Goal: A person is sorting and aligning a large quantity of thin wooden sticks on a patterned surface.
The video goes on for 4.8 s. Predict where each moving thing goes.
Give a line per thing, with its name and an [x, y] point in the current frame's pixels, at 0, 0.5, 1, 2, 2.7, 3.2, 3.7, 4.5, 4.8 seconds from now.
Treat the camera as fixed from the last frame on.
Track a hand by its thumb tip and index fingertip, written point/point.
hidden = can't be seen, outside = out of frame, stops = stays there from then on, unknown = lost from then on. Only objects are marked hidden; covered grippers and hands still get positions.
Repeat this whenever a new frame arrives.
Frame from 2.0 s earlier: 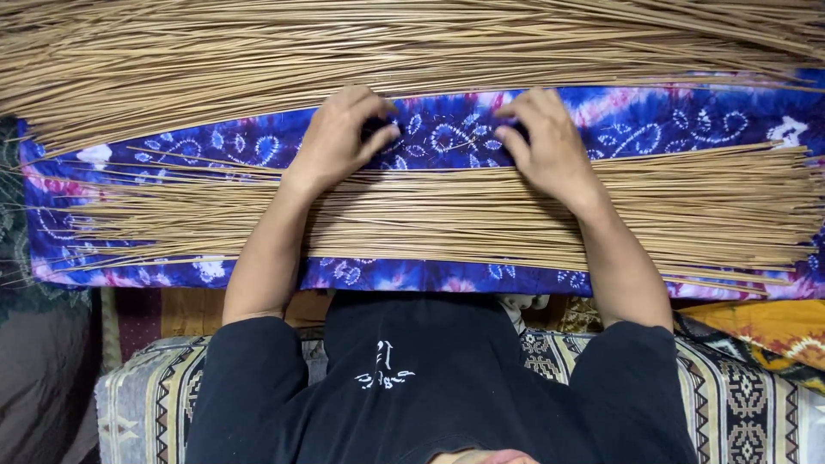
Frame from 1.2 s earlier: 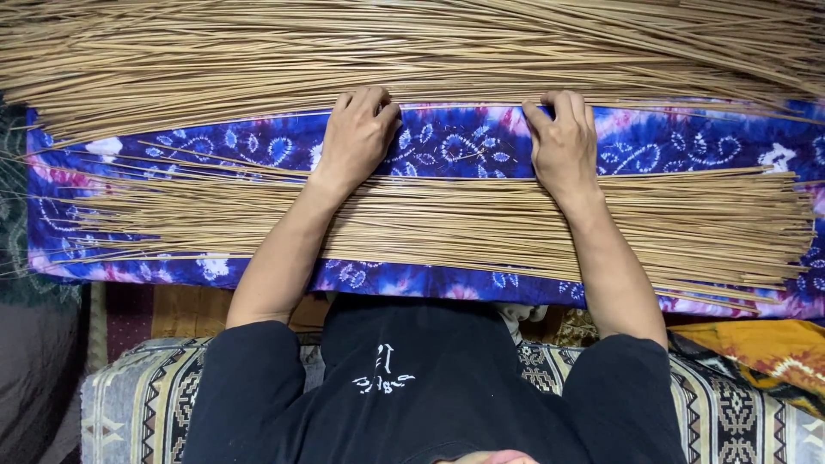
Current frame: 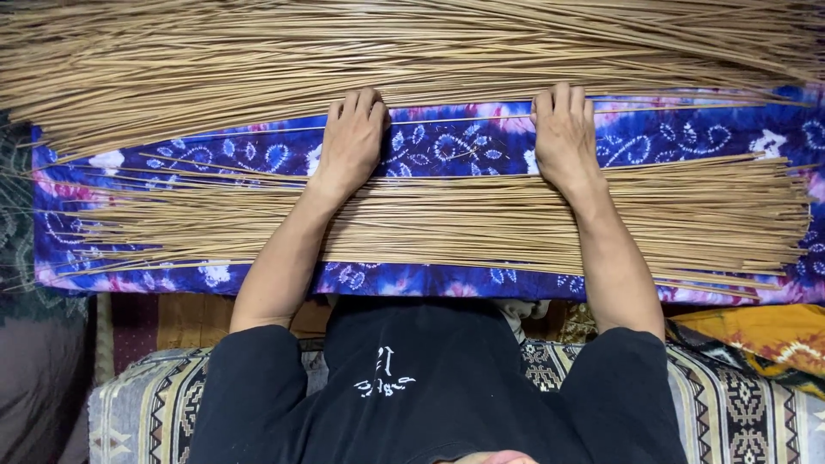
thin wooden stick: [445, 120] [459, 99] [421, 86] [454, 199] hidden hidden hidden hidden hidden
thin wooden stick: hidden hidden hidden hidden hidden hidden [442, 100] [463, 79] [429, 63]
left hand: [385, 116]/[379, 114] [357, 102]/[379, 84] [328, 72]/[346, 62] [402, 195]/[400, 198] [380, 106]/[379, 90] [383, 103]/[382, 101] [380, 97]/[378, 93] [347, 77]/[369, 63] [311, 56]/[325, 44]
right hand: [556, 116]/[544, 113] [558, 91]/[552, 84] [583, 83]/[575, 78] [539, 195]/[539, 191] [520, 108]/[520, 88] [529, 95]/[531, 100] [549, 88]/[552, 87] [596, 79]/[580, 71] [616, 80]/[604, 69]

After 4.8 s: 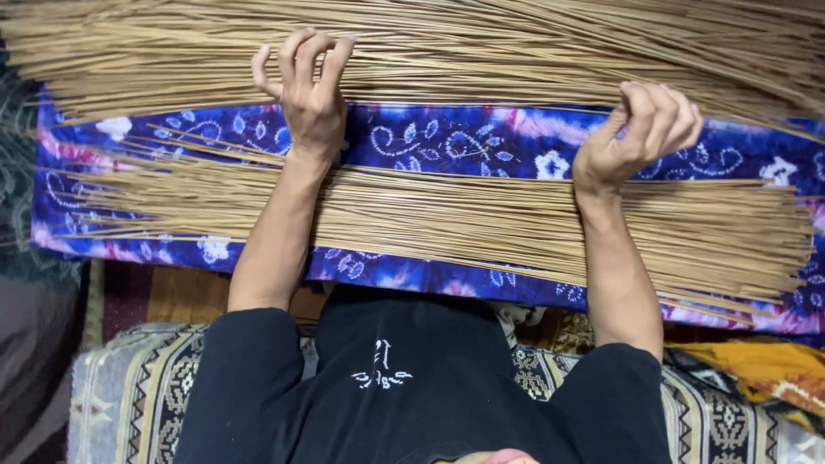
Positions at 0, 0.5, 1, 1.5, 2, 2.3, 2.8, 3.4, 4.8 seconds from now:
thin wooden stick: [451, 62] [436, 59] [457, 36] [453, 96] [450, 100] [441, 23] [336, 66] [316, 108] hidden
left hand: [332, 43]/[348, 32] [319, 41]/[334, 28] [295, 47]/[313, 25] [371, 81]/[399, 69] [304, 95]/[317, 91] [282, 84]/[302, 82] [440, 152]/[436, 132] [309, 101]/[311, 93] [382, 159]/[378, 140]
right hand: [636, 96]/[625, 84] [653, 108]/[648, 94] [639, 97]/[689, 88] [552, 134]/[522, 108] [595, 123]/[557, 99] [501, 126]/[498, 93] [436, 159]/[432, 134] [529, 155]/[525, 153] [556, 179]/[554, 161]

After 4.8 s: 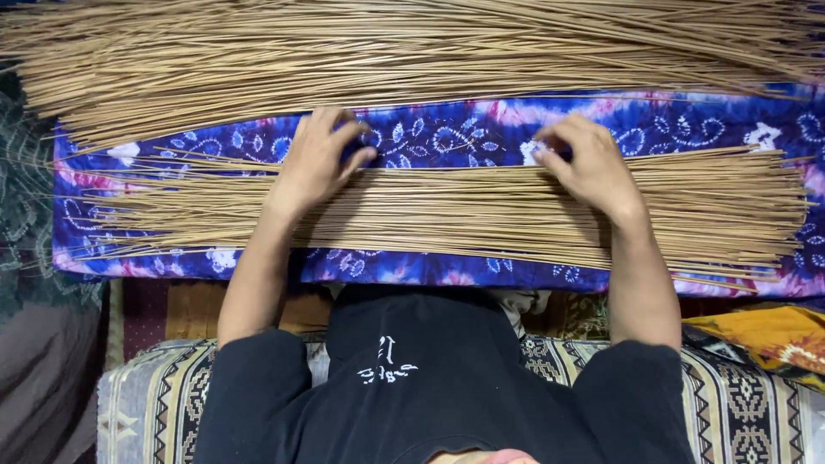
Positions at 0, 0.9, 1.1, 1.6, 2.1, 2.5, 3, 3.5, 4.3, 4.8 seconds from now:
thin wooden stick: hidden [433, 76] [430, 59] [431, 53] [452, 44] [447, 95] [434, 89] [454, 74] [319, 98] [438, 164]
left hand: [371, 154]/[366, 136] [379, 82]/[377, 74] [344, 68]/[368, 54] [347, 57]/[359, 50] [304, 50]/[312, 35] [387, 104]/[408, 90] [283, 111]/[296, 105] [406, 127]/[421, 120] [343, 93]/[344, 86] [410, 166]/[427, 160]
right hand: [540, 158]/[537, 141] [532, 62]/[530, 63] [550, 53]/[548, 55] [549, 54]/[550, 47] [593, 66]/[614, 74] [489, 90]/[467, 88] [615, 57]/[588, 43] [406, 180]/[395, 128] [531, 141]/[547, 150] [485, 174]/[484, 166]

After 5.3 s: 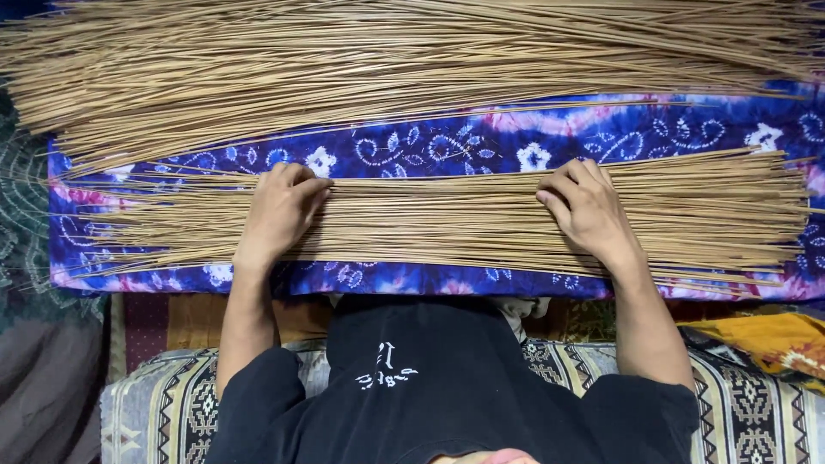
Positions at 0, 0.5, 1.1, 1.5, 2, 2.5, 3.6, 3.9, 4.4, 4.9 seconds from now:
thin wooden stick: hidden hidden [429, 109] [433, 108] [435, 90] [429, 75] [437, 210] hidden hidden hidden
left hand: [325, 194]/[327, 189] [383, 128]/[383, 119] [385, 125]/[385, 118] [385, 126]/[383, 117] [345, 92]/[360, 82] [316, 78]/[330, 67] [358, 219]/[358, 206] [366, 178]/[366, 167] [371, 135]/[373, 131] [368, 131]/[369, 131]
right hand: [543, 196]/[542, 189] [506, 116]/[511, 111] [503, 114]/[511, 110] [508, 120]/[517, 117] [546, 97]/[530, 90] [567, 74]/[564, 67] [581, 210]/[566, 200] [551, 163]/[546, 156] [515, 124]/[516, 122] [525, 117]/[517, 123]

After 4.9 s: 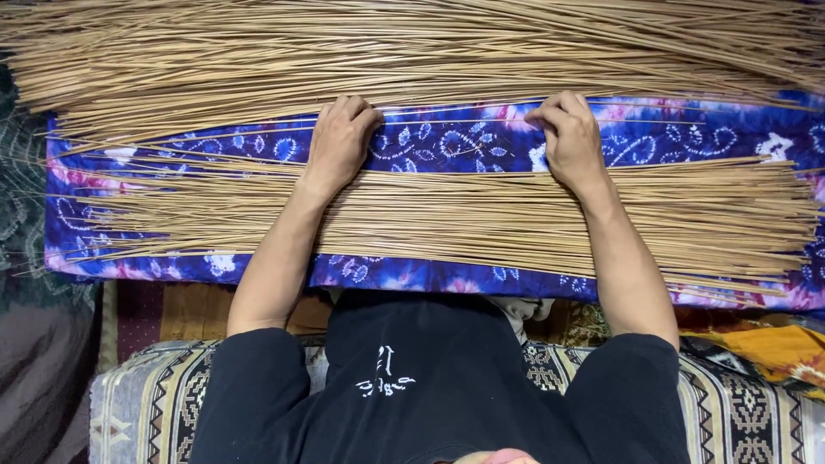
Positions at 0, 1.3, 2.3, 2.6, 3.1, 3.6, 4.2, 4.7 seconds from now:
thin wooden stick: [432, 120] [436, 124] [447, 80] [438, 88] [448, 101] [463, 105] [354, 87] [377, 130]
left hand: [378, 126]/[379, 125] [377, 128]/[370, 130] [326, 91]/[339, 81] [339, 100]/[355, 89] [370, 121]/[384, 105] [353, 138]/[376, 126] [456, 130]/[425, 106] [365, 130]/[367, 120]
right hand: [538, 117]/[529, 123] [542, 132]/[546, 131] [670, 89]/[671, 83] [559, 112]/[563, 82] [531, 105]/[567, 84] [588, 78]/[579, 69] [451, 154]/[442, 149] [518, 155]/[522, 155]

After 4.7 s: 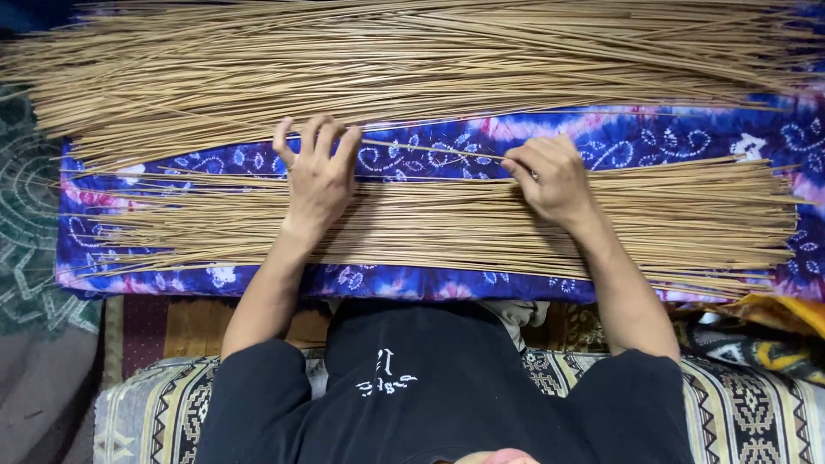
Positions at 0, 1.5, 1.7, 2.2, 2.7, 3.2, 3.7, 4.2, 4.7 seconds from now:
thin wooden stick: hidden hidden hidden [435, 86] [436, 79] [440, 85] [439, 115] [398, 141] [352, 154]
left hand: [356, 143]/[358, 133] [366, 110]/[364, 97] [366, 109]/[363, 93] [354, 97]/[351, 85] [330, 86]/[327, 81] [344, 91]/[347, 85] [331, 126]/[344, 116] [418, 156]/[422, 158] [364, 159]/[337, 135]
right hand: [501, 161]/[505, 161] [529, 94]/[533, 91] [531, 87]/[537, 88] [582, 75]/[588, 74] [631, 65]/[635, 65] [514, 139]/[538, 127] [560, 112]/[524, 116] [433, 174]/[432, 127] [523, 168]/[529, 170]

